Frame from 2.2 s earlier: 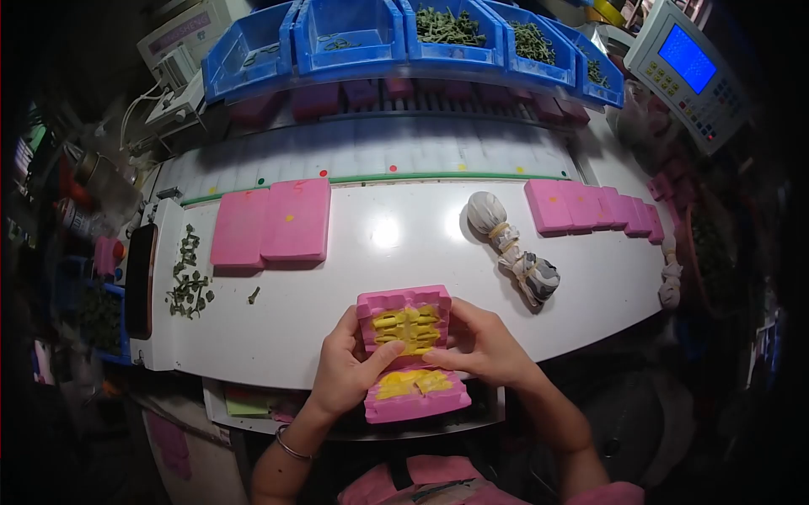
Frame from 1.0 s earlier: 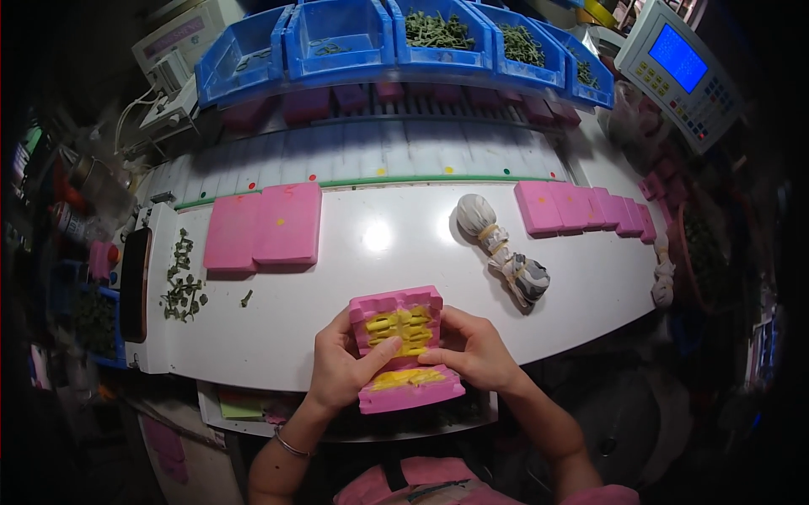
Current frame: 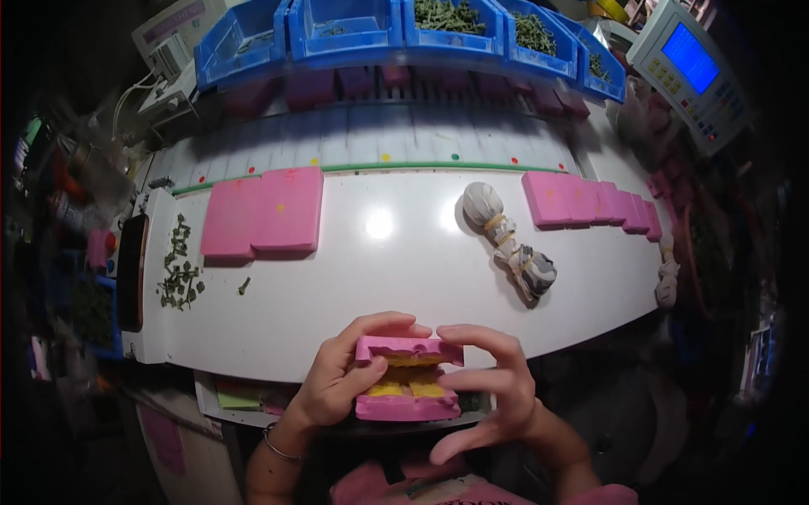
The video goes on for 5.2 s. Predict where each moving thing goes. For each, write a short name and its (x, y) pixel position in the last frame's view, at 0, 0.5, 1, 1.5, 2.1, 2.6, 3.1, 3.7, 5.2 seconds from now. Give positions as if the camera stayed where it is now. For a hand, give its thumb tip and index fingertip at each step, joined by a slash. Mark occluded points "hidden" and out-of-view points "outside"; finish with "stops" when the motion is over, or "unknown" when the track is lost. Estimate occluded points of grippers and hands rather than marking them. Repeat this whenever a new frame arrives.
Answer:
pink rubber mold: (408, 376) (403, 365) (405, 338) (300, 288) (176, 146) (186, 135) hidden hidden hidden
pink rubber mold: (287, 210) (287, 210) (287, 210) (287, 210) (287, 210) (287, 210) (287, 210) (287, 210) (396, 313)
pink rubber mold: (250, 97) (250, 97) (250, 97) (250, 97) (250, 97) (250, 97) (275, 99) (304, 102) (296, 90)
left hand: (386, 362)/(404, 313) (404, 390)/(394, 342) (405, 345)/(374, 281) (337, 338)/(280, 269) (190, 158)/(179, 160) (215, 143)/(190, 142) (267, 95)/(261, 85) (295, 105)/(293, 91) (403, 365)/(395, 257)
right hand: (427, 458)/(443, 376) (424, 381)/(425, 335) (422, 346)/(422, 304) (365, 321)/(366, 265) (391, 297)/(386, 264) (383, 313)/(375, 284) (372, 322)/(364, 307) (369, 319)/(359, 309) (389, 351)/(402, 339)

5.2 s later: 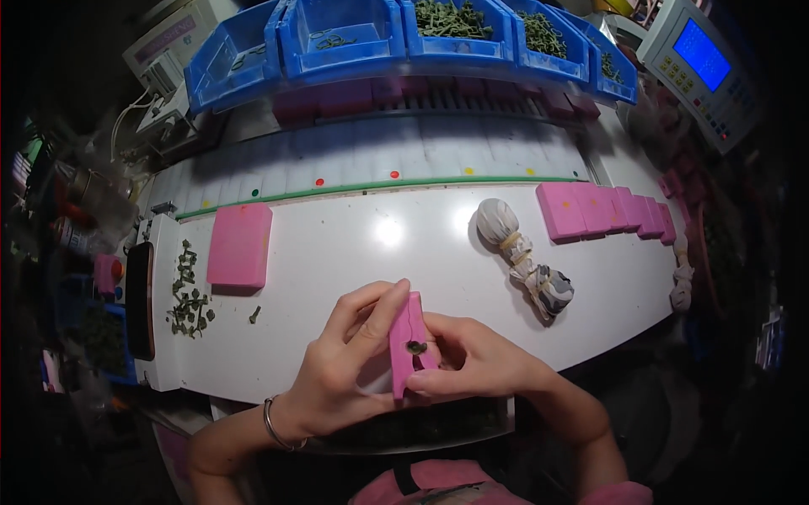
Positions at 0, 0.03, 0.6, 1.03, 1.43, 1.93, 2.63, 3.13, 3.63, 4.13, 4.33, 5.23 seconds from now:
pink rubber mold: (412, 346) (413, 346) (415, 339) (401, 328) (411, 330) (407, 328) (408, 326) (398, 318) (401, 332) (425, 360) stops
green wax casting of skulls: (416, 348) (415, 347) (384, 339) (400, 342) (413, 343) (413, 346) (404, 339) (403, 354) (459, 324) (463, 342) (424, 360) (414, 380)
left hand: (419, 389)/(408, 285) (420, 390)/(408, 285) (390, 365)/(360, 272) (392, 336)/(377, 324) (388, 313)/(388, 328) (369, 303)/(380, 328) (353, 295)/(368, 317) (348, 295)/(359, 305) (334, 292)/(345, 303) (330, 343)/(312, 302) (428, 388)/(386, 326) (456, 386)/(453, 349)
right hand: (405, 378)/(418, 361) (409, 374)/(419, 361) (478, 349)/(465, 296) (425, 355)/(397, 313) (426, 351)/(430, 330) (423, 364)/(434, 351) (424, 348)/(438, 299) (413, 367)/(414, 340) (481, 314)/(475, 298) (472, 349)/(473, 322) (444, 371)/(444, 338) (449, 347)/(458, 359)

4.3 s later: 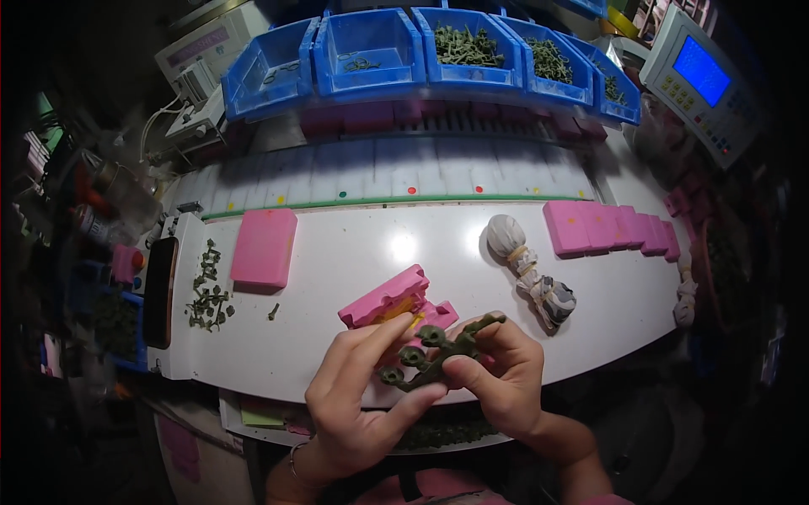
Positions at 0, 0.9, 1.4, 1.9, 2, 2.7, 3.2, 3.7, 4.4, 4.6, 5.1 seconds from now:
pink rubber mold: (399, 316) (399, 316) (399, 316) (399, 316) (399, 316) (399, 316) (399, 316) (399, 316) (430, 351) (382, 323) (409, 323)
green wax casting of skulls: (432, 355) (422, 378) (436, 402) (404, 402) (418, 393) (433, 417) (421, 379) (454, 392) hidden hidden hidden
pink and yellow three-pronged mold insert: hidden hidden (490, 376) (539, 332) (497, 347) (500, 334) stops
left hand: (435, 381)/(400, 321) (461, 385)/(459, 351) (467, 405)/(466, 381) (433, 405)/(426, 382) (438, 403)/(426, 373) (458, 437)/(451, 376) (425, 406)/(416, 361) (433, 395)/(452, 386) (404, 378)/(380, 343) (348, 317)/(333, 298) (444, 390)/(348, 295)
right hand: (450, 367)/(451, 337) (456, 347)/(464, 361) (504, 328)/(494, 367) (545, 289)/(536, 318) (504, 309)/(510, 327) (464, 415)/(480, 418) (476, 398)/(476, 419) (476, 404)/(475, 367) (729, 263)/(740, 260) (692, 251)/(698, 239) (416, 337)/(381, 282)

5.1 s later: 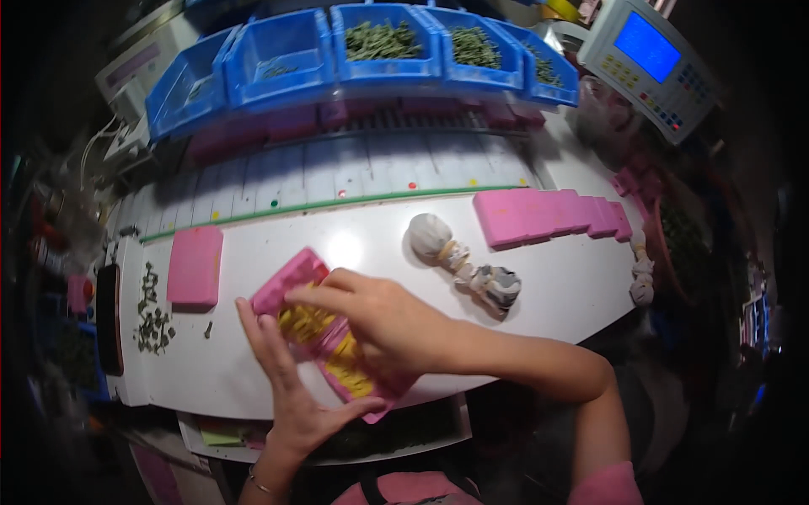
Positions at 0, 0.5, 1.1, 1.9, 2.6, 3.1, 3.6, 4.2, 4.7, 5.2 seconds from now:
pink rubber mold: (331, 335) (355, 321) (354, 317) (356, 314) (363, 313) (371, 312) (372, 335) (384, 370) stops
pink and yellow three-pronged mold insert: (436, 336) (436, 336) (436, 336) (436, 336) (436, 336) (436, 336) (436, 336) (436, 348) (399, 346) (401, 342)
tied cloth powder pouch: (464, 265) (470, 267) (421, 354) (411, 352) (402, 266) (388, 254) (370, 248) (488, 266) stops
left hand: (383, 398)/(266, 310) (393, 395)/(336, 290) (387, 393)/(344, 286) (381, 391)/(330, 278) (372, 356)/(317, 254) (377, 356)/(300, 247) (384, 363)/(296, 251) (381, 424)/(341, 301) (398, 442)/(355, 331) (399, 437)/(405, 363)
right hand: (346, 346)/(300, 293) (487, 286)/(456, 240) (449, 370)/(400, 334) (423, 378)/(361, 349) (408, 294)/(358, 259) (405, 280)/(344, 244) (388, 283)/(335, 263) (441, 355)/(437, 321) (413, 352)/(411, 328) (407, 342)/(406, 325)

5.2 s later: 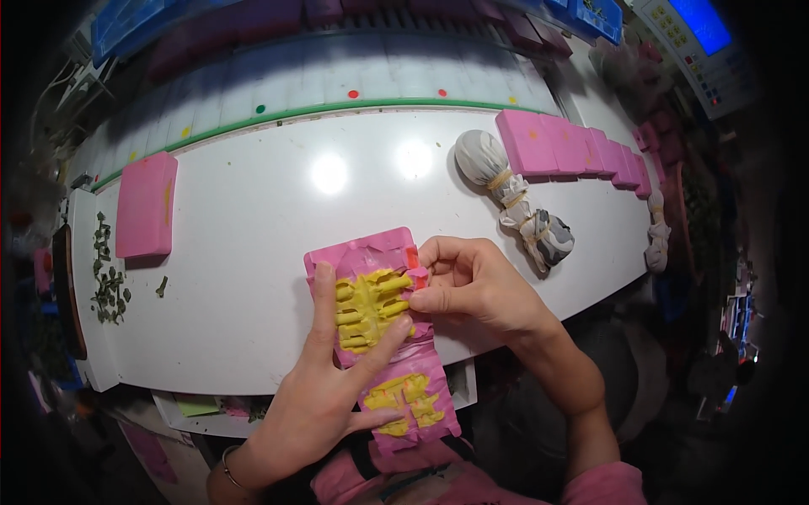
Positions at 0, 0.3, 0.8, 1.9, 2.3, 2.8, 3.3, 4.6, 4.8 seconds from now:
pink rubber mold: (382, 341) (381, 343) (387, 362) (367, 373) (374, 370) (372, 371) (381, 378) (375, 359) (391, 376)
pink and yellow three-pronged mold insert: (403, 298) (399, 303) (404, 311) (401, 319) (406, 322) (393, 315) (399, 321) (395, 328) hidden
left hand: (397, 410)/(407, 323) (400, 410)/(408, 326) (404, 385)/(359, 313) (340, 289)/(347, 271) (355, 294)/(349, 266) (349, 294)/(333, 263) (357, 353)/(342, 306) (346, 331)/(341, 290) (352, 329)/(350, 295)
right hand: (410, 295)/(408, 271) (404, 289)/(398, 279) (398, 288)/(395, 276) (385, 310)/(382, 281) (383, 313)/(388, 274) (379, 344)/(375, 270) (382, 340)/(385, 275) (406, 328)/(394, 304) (408, 328)/(393, 305)

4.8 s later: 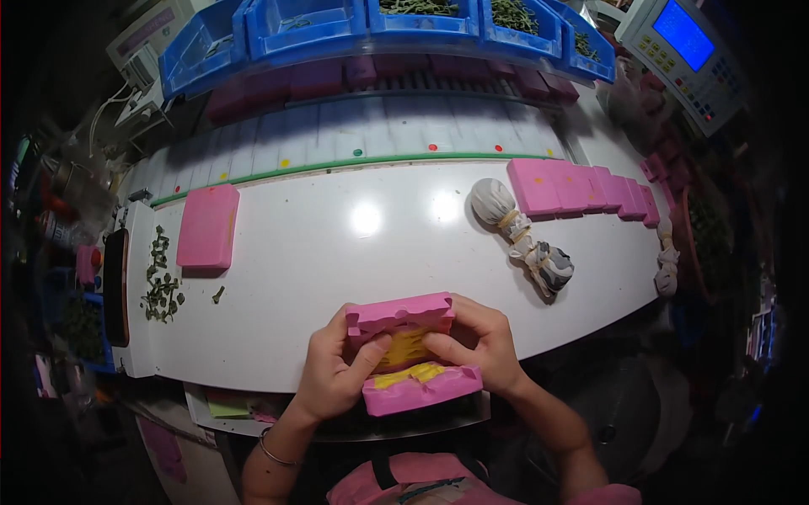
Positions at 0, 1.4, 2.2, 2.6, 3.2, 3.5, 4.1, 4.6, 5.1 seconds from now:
pink rubber mold: (410, 355) (261, 314) (153, 142) (139, 147) hidden hidden hidden hidden hidden
pink rubber mold: (209, 227) (209, 227) (209, 227) (222, 229) (345, 331) (336, 332) (321, 327) (313, 316) (328, 316)
green wax casting: hidden hidden hidden hidden (353, 336) (338, 336) (335, 336) (330, 323) (353, 333)
left hand: (382, 335)/(383, 310) (253, 294)/(333, 297) (173, 152)/(148, 152) (252, 231)/(208, 192) (354, 378)/(329, 268) (348, 377)/(324, 267) (332, 369)/(338, 267) (327, 336)/(313, 290) (329, 321)/(327, 331)
right hand: (429, 339)/(418, 321) (375, 291)/(372, 244) (366, 291)/(356, 283) (356, 302)/(350, 293) (342, 384)/(372, 352) (373, 359)/(360, 309) (361, 369)/(325, 340) (351, 354)/(325, 304) (353, 339)/(364, 311)

